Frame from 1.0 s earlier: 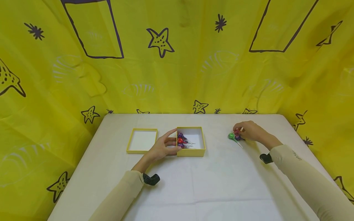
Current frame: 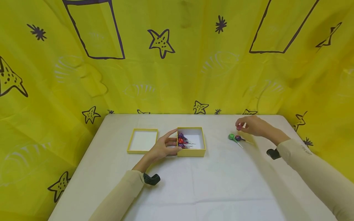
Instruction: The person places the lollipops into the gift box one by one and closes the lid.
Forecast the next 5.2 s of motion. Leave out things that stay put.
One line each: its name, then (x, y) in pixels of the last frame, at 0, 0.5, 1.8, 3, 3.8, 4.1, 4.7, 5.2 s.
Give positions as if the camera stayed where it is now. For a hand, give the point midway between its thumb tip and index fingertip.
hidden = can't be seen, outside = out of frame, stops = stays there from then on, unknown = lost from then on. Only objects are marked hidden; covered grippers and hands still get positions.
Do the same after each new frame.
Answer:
pink lollipop: (239, 128) (234, 123) (202, 122) (187, 141) (188, 144) (188, 145) stops
right hand: (241, 130) (237, 126) (204, 124) (189, 142) (189, 146) (189, 147) (189, 147) (190, 138)

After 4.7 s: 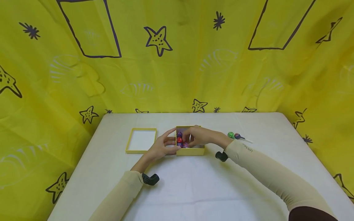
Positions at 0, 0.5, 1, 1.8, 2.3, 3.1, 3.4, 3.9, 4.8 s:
right hand: (188, 146) (189, 137) (200, 127) (223, 125) (231, 127) (235, 132) (237, 134) (239, 138) (240, 138)

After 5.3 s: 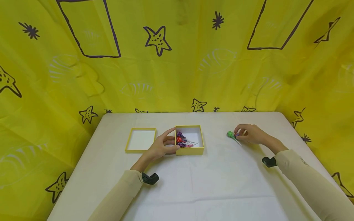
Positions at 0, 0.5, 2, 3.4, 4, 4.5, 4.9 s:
dark purple lollipop: (236, 135) (236, 135) (238, 130) (222, 120) (206, 119) (195, 123) (190, 128)
right hand: (239, 137) (239, 137) (240, 131) (225, 123) (210, 120) (198, 124) (192, 130)

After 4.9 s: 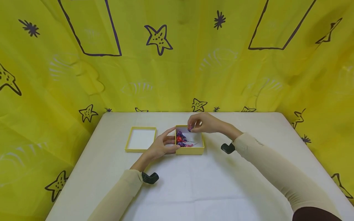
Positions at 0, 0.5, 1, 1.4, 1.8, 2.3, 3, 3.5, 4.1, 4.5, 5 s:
dark purple lollipop: (190, 128) (187, 129) (187, 130) (187, 132) (186, 135) (186, 137) stops
right hand: (193, 130) (190, 130) (189, 132) (189, 136) (188, 138) (187, 139) (189, 134) (199, 126) (213, 124) (221, 125) (229, 128)

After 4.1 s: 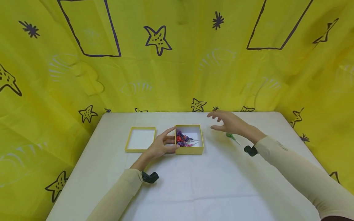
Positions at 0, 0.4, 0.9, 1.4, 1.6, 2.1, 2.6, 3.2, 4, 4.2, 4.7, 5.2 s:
green lollipop: (229, 135) (229, 135) (229, 135) (229, 133) (229, 133) (229, 133) (229, 133) (230, 129) (225, 119) (221, 117) (209, 116) (197, 119)
right hand: (212, 124) (220, 124) (228, 128) (230, 133) (230, 134) (230, 134) (231, 135) (233, 130) (228, 121) (224, 120) (212, 118) (199, 121)

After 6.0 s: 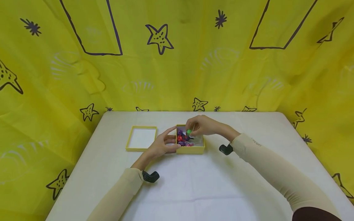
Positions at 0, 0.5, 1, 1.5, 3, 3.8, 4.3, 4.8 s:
green lollipop: (189, 132) (188, 138) (187, 141) stops
left hand: (181, 136) (181, 136) (181, 136) (181, 136) (165, 129) (131, 130) (132, 133) (132, 136)
right hand: (191, 134) (190, 140) (189, 142) (189, 143) (185, 134) (153, 128) (153, 131) (157, 135)

